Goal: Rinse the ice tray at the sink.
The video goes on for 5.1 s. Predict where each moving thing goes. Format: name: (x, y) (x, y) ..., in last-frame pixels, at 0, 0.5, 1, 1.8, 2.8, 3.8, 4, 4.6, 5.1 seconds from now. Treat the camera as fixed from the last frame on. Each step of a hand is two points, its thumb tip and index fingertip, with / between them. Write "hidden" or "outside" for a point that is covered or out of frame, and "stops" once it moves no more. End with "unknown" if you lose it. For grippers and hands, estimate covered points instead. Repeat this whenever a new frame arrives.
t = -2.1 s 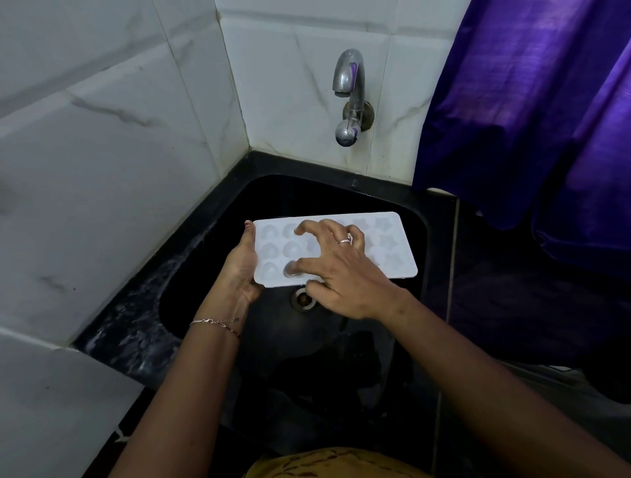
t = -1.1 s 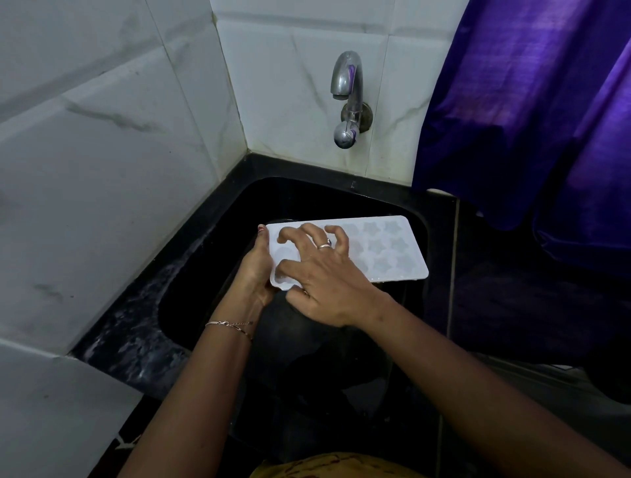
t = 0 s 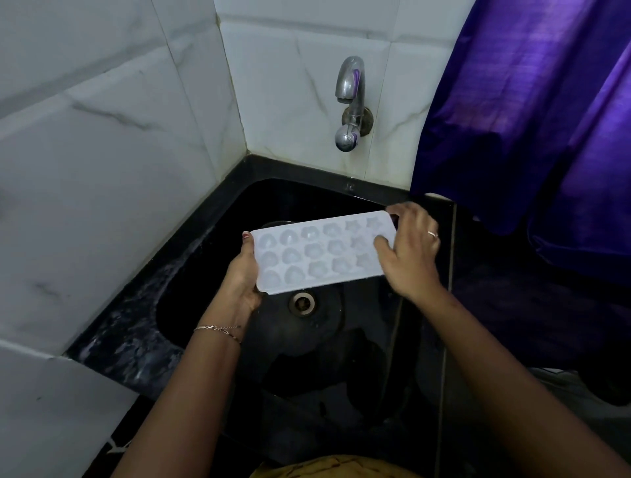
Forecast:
white plastic ice tray: (323, 251) (317, 236) (321, 227) (311, 212) (303, 206) (300, 241) (301, 244) (304, 250) (373, 282)
left hand: (249, 233)/(281, 243) (240, 229)/(273, 234) (243, 225)/(275, 232) (219, 209)/(259, 217) (222, 208)/(243, 197) (220, 243)/(226, 229) (220, 246)/(227, 232) (222, 245)/(235, 233) (319, 263)/(327, 259)
right hand: (378, 236)/(387, 211) (382, 222)/(369, 229) (383, 217)/(376, 210) (374, 207)/(368, 192) (391, 217)/(389, 207) (386, 253)/(376, 244) (384, 257)/(374, 248) (384, 264)/(377, 247) (452, 286)/(460, 282)

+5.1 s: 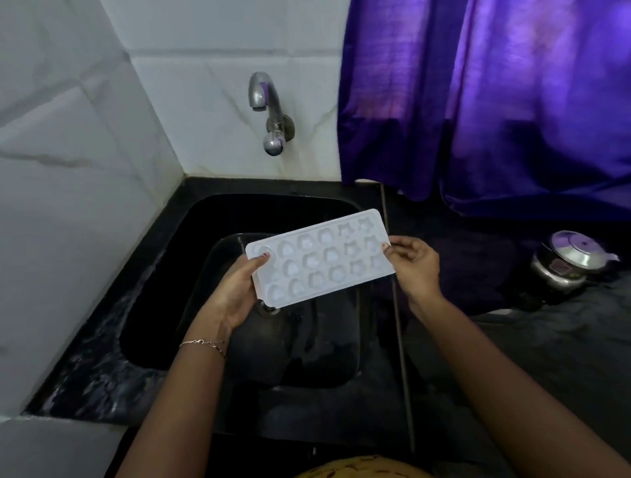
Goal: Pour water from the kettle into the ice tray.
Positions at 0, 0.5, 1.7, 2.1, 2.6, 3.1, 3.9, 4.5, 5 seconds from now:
white plastic ice tray: (320, 258) (430, 296) (468, 302) (468, 302) (471, 303) stops
small steel kettle: (569, 261) (569, 261) (588, 260) (588, 260) (606, 279) (599, 275) (595, 272) (596, 272) (590, 271)
left hand: (269, 252)/(277, 249) (374, 292)/(374, 280) (419, 296)/(405, 284) (418, 296)/(407, 285) (419, 295)/(409, 285) (422, 293)/(414, 288) stops
right hand: (384, 244)/(390, 240) (498, 301)/(503, 299) (609, 242)/(601, 261) (593, 249)/(605, 251) (610, 264)/outside (609, 258)/(630, 265) (600, 253)/(623, 259) (596, 250)/(621, 256) (587, 247)/(613, 253)

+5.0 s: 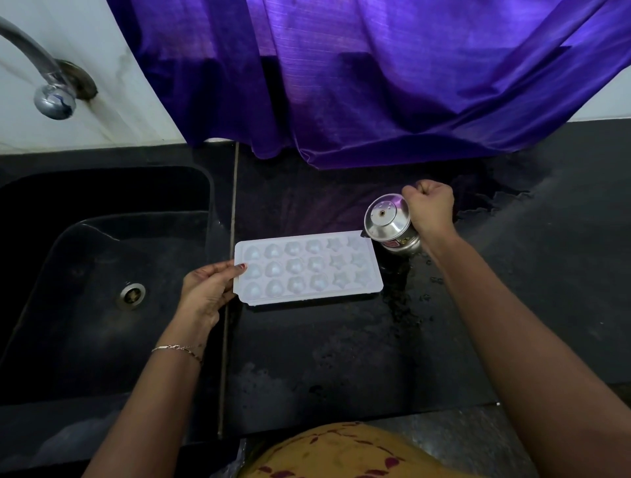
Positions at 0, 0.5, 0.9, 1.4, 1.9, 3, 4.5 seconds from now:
small steel kettle: (392, 223) (386, 223) (387, 223) (394, 220) (373, 216) (356, 210) (343, 211)
right hand: (407, 195)/(419, 199) (398, 193)/(405, 201) (401, 193)/(410, 200) (416, 196)/(430, 201) (387, 185)/(401, 193) (371, 178)/(386, 184) (358, 178)/(369, 184)

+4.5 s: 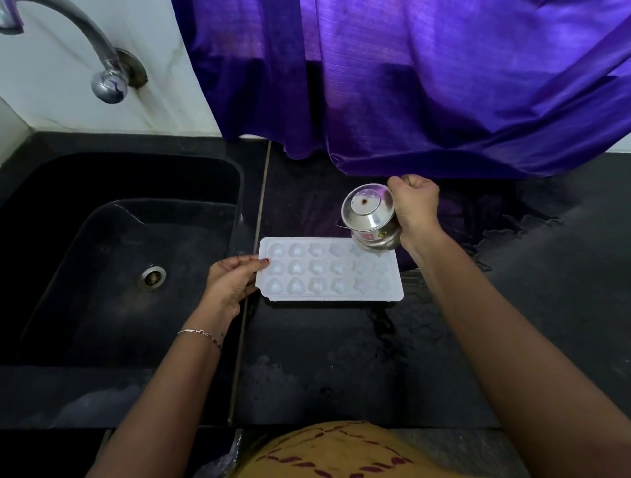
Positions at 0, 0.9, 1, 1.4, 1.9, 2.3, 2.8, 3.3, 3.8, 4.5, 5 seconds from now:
small steel kettle: (372, 217) (355, 215) (356, 214) (353, 215) (331, 215) (331, 217) (332, 214) (321, 213) (306, 211) (306, 208) (350, 218)
right hand: (390, 187)/(401, 193) (365, 182)/(377, 189) (365, 181)/(379, 188) (367, 184)/(382, 188) (340, 183)/(353, 190) (337, 183)/(350, 190) (338, 180)/(352, 186) (331, 179)/(344, 183) (309, 176)/(323, 181) (309, 173)/(322, 178) (367, 192)/(379, 194)

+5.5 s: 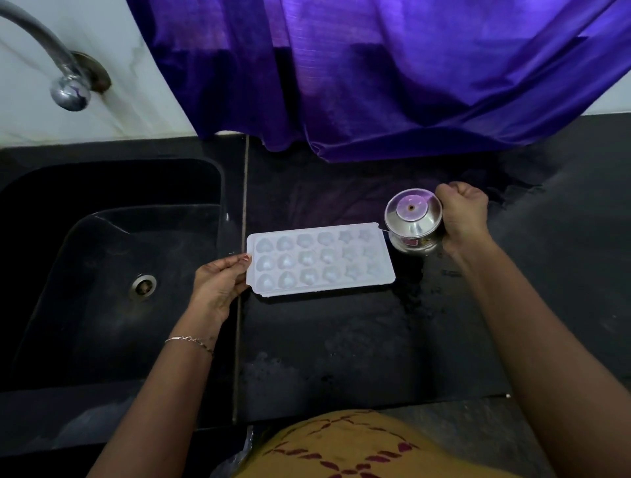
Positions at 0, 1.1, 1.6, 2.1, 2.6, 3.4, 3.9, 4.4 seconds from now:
small steel kettle: (414, 221) (408, 231) (408, 231) (405, 229) (390, 221) (386, 223) (386, 223) (364, 219)
right hand: (435, 196)/(449, 200) (421, 201)/(438, 210) (419, 201)/(435, 211) (424, 202)/(440, 207) (404, 191)/(421, 201) (398, 192)/(414, 198) (399, 192)/(415, 199) (375, 186)/(393, 194)

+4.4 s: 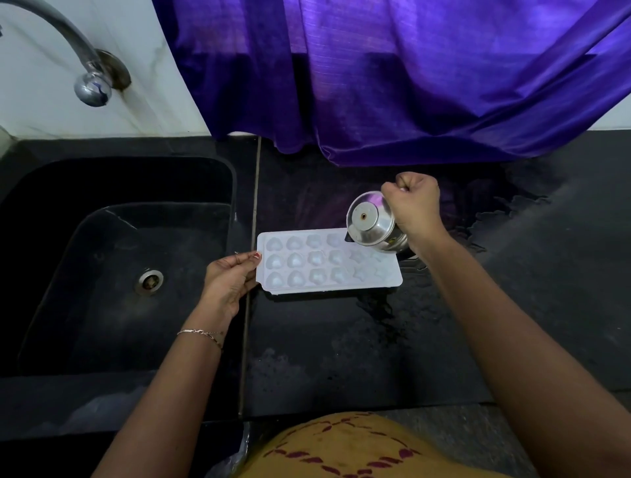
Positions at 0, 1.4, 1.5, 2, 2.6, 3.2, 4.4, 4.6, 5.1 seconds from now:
small steel kettle: (376, 222) (357, 216) (354, 218) (353, 219) (352, 214) (325, 217) (313, 215) (305, 216) (303, 212)
right hand: (387, 190)/(405, 198) (368, 185)/(387, 189) (363, 186)/(382, 190) (360, 187)/(377, 192) (363, 182)/(380, 188) (329, 183)/(346, 188) (323, 180)/(340, 185) (309, 181)/(328, 186) (304, 178)/(323, 183)

